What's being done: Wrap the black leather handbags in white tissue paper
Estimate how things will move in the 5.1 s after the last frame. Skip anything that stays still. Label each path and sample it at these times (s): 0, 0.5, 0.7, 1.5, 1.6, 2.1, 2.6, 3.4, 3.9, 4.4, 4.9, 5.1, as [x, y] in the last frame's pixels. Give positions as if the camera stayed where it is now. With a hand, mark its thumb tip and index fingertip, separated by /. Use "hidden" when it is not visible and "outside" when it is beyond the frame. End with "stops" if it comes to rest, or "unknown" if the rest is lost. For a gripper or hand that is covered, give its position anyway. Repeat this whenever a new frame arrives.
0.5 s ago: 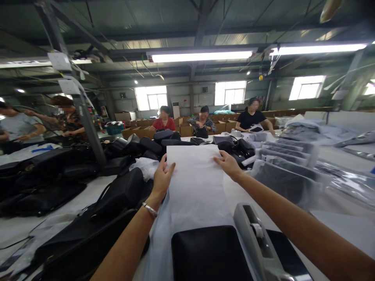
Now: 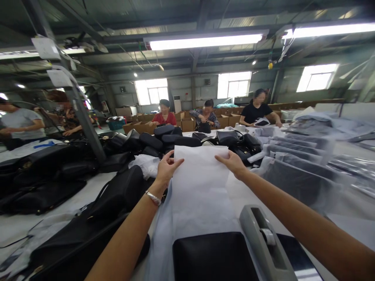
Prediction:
large white tissue paper sheet: [202, 199] [202, 200] [202, 200] [207, 200] [208, 205] [218, 261] outside outside outside outside outside outside
left hand: [184, 159]/[176, 151] [182, 159]/[179, 165] [177, 156]/[177, 166] unknown
right hand: [215, 157]/[218, 154] [217, 157]/[220, 160] [219, 155]/[221, 161] [267, 202]/[250, 194] [267, 221]/[249, 196] outside/[274, 279] outside/[265, 238] outside/[263, 260] [273, 274]/[260, 227] [275, 271]/[265, 227] [277, 268]/[264, 219] [277, 274]/[261, 218]

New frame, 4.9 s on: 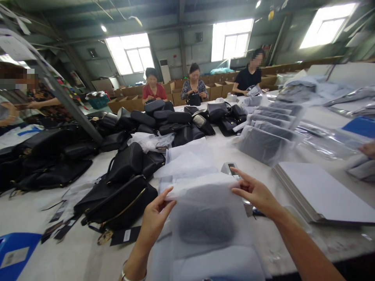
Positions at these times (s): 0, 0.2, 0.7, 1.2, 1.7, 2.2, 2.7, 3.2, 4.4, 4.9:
large white tissue paper sheet: [205, 209] [205, 207] [203, 200] [199, 181] [202, 190] [197, 171] [203, 194] [204, 206] [205, 227] [206, 246]
left hand: [176, 201]/[171, 187] [178, 205]/[169, 182] [173, 194]/[170, 181] [171, 174]/[170, 170] [170, 186]/[171, 183] [171, 165]/[172, 165] [172, 205]/[174, 205] [172, 224]/[178, 219] [199, 238]/[207, 224] [200, 241]/[206, 226]
right hand: [232, 189]/[232, 168] [232, 191]/[230, 167] [229, 179]/[225, 170] [222, 158]/[220, 157] [232, 175]/[228, 174] [221, 156]/[218, 158] [240, 198]/[236, 196] [241, 220]/[232, 212] outside/[221, 262] outside

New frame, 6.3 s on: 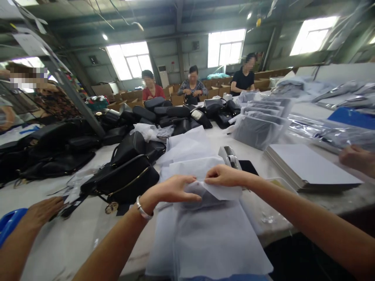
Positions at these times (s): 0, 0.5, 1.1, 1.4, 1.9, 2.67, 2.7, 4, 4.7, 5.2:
left hand: [198, 195]/[200, 185] [194, 182]/[197, 184] [189, 185]/[194, 183] [190, 188]/[190, 180] [180, 183]/[179, 182] [181, 178]/[176, 169] [181, 178]/[175, 167] [215, 196]/[212, 179] stops
right hand: [207, 181]/[211, 187] [233, 197]/[224, 172] [228, 181]/[224, 179] [227, 180]/[225, 179] [228, 179]/[228, 179] [225, 176]/[228, 176] [225, 176]/[228, 176] [240, 165]/[238, 170] [247, 184]/[246, 186] [247, 182]/[248, 187]

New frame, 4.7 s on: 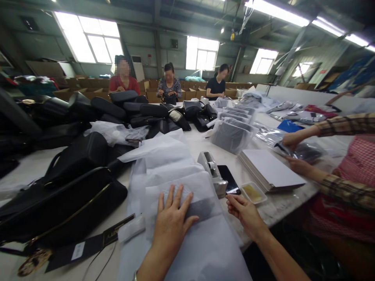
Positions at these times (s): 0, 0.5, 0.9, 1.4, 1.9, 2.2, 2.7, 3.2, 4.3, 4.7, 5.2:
large white tissue paper sheet: [185, 199] [185, 201] [180, 203] [177, 200] [180, 195] [178, 199] [181, 200] [179, 199] [176, 200] [175, 199] [176, 196]
strip of clear tape: [226, 194] [229, 195] [232, 192] [199, 184] [189, 178] [189, 185] [189, 185] [189, 185] [189, 185] [189, 185] hidden
strip of clear tape: hidden hidden hidden hidden hidden hidden [218, 173] [226, 195] [164, 186] [165, 180] hidden
left hand: [196, 214]/[192, 194] [195, 214]/[192, 194] [194, 214]/[191, 194] [195, 216]/[192, 193] [189, 215]/[192, 193] [190, 215]/[192, 194] [189, 215]/[192, 194] [190, 215]/[192, 194] [160, 186]/[158, 166] [158, 185]/[156, 165] [166, 185]/[170, 172]
right hand: [229, 196]/[227, 197] [228, 193]/[228, 198] [239, 192]/[236, 193] [199, 188]/[202, 187] [189, 176]/[192, 167] [210, 160]/[210, 160] [221, 176]/[221, 180] [226, 194]/[225, 196] [166, 189]/[169, 185] [165, 186]/[169, 171] [189, 203]/[182, 186]

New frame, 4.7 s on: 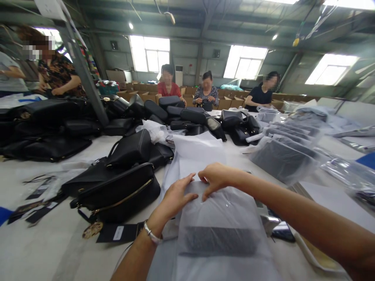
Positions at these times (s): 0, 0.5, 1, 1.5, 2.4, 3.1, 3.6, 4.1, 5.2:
large white tissue paper sheet: [218, 221] [221, 218] [219, 215] [215, 191] [244, 150] [281, 162] [272, 157] [268, 161] [268, 161]
black leather handbag: [218, 228] [221, 227] [215, 220] [214, 192] [248, 149] [281, 164] [273, 159] [269, 164] [269, 164]
left hand: [195, 195]/[196, 173] [208, 199]/[213, 186] [198, 196]/[199, 181] [195, 239]/[200, 218] [225, 156]/[218, 140] [225, 194]/[229, 183] unknown
right hand: [203, 199]/[206, 183] [233, 231]/[224, 207] [238, 252]/[221, 212] [233, 201]/[223, 182] [269, 151]/[267, 140] [269, 171]/[267, 170] [258, 162]/[257, 166] [261, 180]/[254, 174] outside

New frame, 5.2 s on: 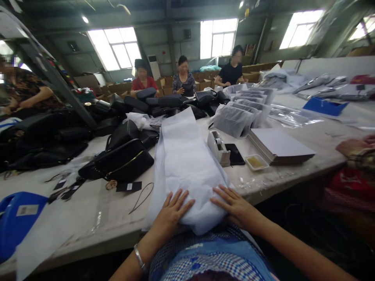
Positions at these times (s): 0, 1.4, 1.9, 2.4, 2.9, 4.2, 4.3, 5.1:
black leather handbag with gold zipper and charm: [122, 162] [122, 162] [129, 166] [126, 167] [126, 166] [115, 155] [115, 155] [122, 166]
small white tissue paper square: hidden hidden hidden hidden hidden [118, 176] [132, 170] [141, 177]
left hand: [182, 220]/[194, 202] [112, 175]/[89, 169] [105, 183]/[106, 174] [95, 188]/[100, 186] [119, 188]/[116, 185] [95, 184]/[95, 177] [94, 182]/[102, 176] [108, 189]/[111, 191]
right hand: [228, 214]/[212, 200] [188, 169]/[180, 162] [135, 150]/[132, 142] [136, 147]/[135, 142] [107, 183]/[111, 191] [118, 161]/[120, 167] [133, 160]/[136, 164] [141, 170]/[146, 172]

